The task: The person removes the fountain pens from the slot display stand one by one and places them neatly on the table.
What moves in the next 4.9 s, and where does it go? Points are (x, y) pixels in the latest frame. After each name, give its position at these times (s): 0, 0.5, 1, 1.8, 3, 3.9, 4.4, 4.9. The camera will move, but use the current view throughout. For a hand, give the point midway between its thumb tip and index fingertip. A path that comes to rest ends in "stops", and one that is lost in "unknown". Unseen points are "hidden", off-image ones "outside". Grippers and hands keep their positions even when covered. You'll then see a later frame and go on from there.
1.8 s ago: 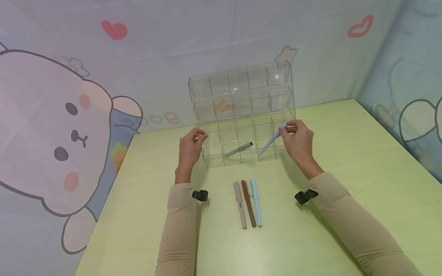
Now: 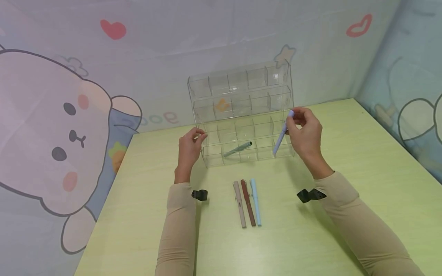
lavender fountain pen: (283, 133) (279, 139) (275, 148) (270, 172) (266, 200) stops
right hand: (283, 116) (274, 121) (270, 131) (262, 154) (254, 180) stops

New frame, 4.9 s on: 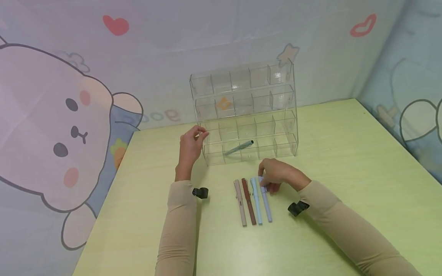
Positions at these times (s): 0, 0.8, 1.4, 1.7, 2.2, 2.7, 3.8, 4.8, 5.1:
gray-green fountain pen: (240, 147) (240, 147) (240, 147) (240, 147) (240, 147) (239, 149) (244, 143) (265, 133) (274, 129)
right hand: (256, 179) (259, 168) (255, 147) (249, 142) (241, 145) (238, 146) (244, 143) (266, 124) (272, 120)

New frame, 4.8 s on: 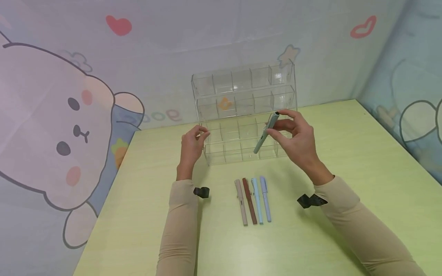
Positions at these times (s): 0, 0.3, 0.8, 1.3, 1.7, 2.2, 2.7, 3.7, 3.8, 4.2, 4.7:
gray-green fountain pen: (266, 133) (275, 129) (281, 137) (281, 147) (281, 159) (280, 170) (276, 185) (279, 197) stops
right hand: (267, 124) (273, 120) (277, 120) (276, 129) (275, 141) (272, 154) (266, 167) (268, 177) (269, 177) (268, 177) (269, 169)

